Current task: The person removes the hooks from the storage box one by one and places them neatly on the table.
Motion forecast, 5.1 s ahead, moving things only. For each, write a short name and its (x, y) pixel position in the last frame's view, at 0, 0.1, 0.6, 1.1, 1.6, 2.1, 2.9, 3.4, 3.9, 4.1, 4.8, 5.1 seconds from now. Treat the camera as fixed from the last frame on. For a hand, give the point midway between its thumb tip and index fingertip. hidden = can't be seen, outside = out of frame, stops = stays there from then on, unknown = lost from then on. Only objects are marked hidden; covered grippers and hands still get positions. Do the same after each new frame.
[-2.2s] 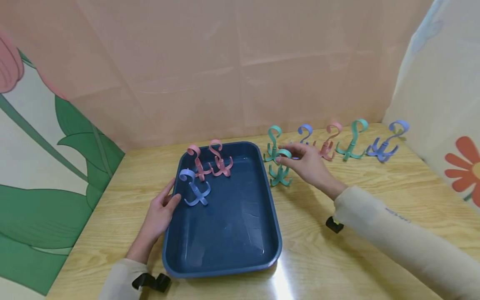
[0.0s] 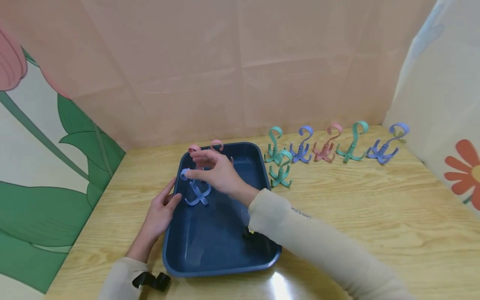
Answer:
blue plastic hook: (196, 188) (196, 188) (196, 189) (198, 190) (200, 192) (200, 191) (199, 184) (214, 176) (246, 170) (262, 168) (303, 166) (312, 169)

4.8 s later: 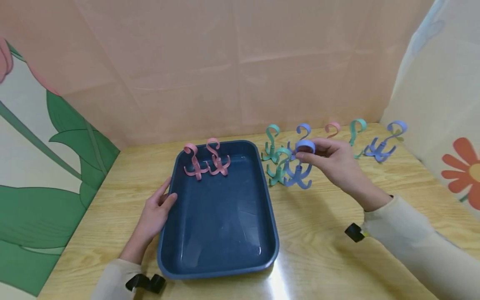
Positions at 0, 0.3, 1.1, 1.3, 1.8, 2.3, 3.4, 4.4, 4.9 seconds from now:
blue plastic hook: (300, 166) (310, 168) stops
right hand: (307, 153) (317, 155) (319, 155) (318, 155) (318, 156) (319, 148) (250, 131) (214, 139) (218, 136)

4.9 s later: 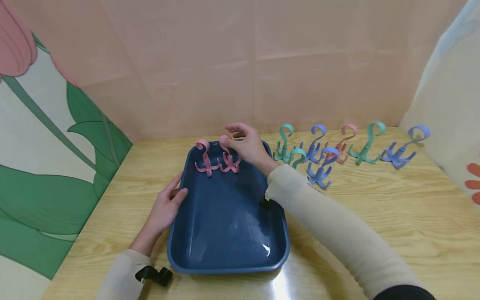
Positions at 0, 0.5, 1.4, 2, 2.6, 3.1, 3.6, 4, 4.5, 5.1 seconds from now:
pink plastic hook: (229, 157) (229, 156) (228, 157) (228, 158) (230, 159) (242, 159) (261, 164) (280, 169) (315, 174) (344, 174)
right hand: (231, 134) (226, 139) (228, 143) (227, 145) (229, 144) (242, 142) (263, 147) (286, 153) (324, 157) (357, 159)

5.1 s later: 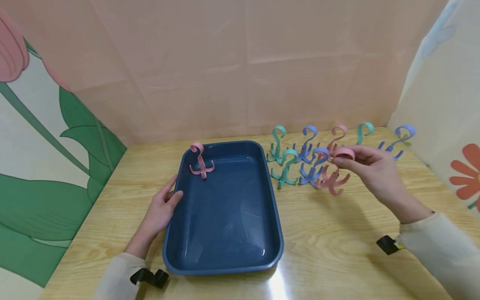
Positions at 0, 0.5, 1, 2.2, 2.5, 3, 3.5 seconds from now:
pink plastic hook: (335, 172) (345, 170) (345, 166) stops
right hand: (346, 158) (356, 155) (354, 150) (352, 153) (352, 154) (354, 150) (352, 128)

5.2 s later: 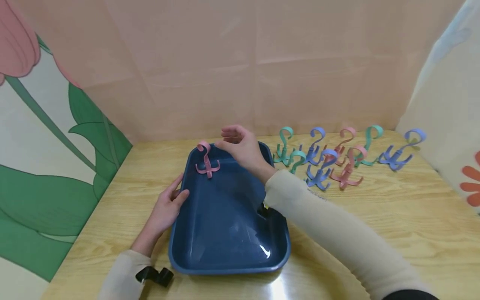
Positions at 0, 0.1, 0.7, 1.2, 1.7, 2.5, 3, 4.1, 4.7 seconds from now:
pink plastic hook: (207, 159) (207, 159) (207, 160) (207, 160) (207, 161) (207, 162) (210, 162) (242, 161) (285, 167)
right hand: (227, 136) (222, 137) (209, 144) (206, 146) (206, 148) (206, 148) (209, 147) (245, 146) (290, 149)

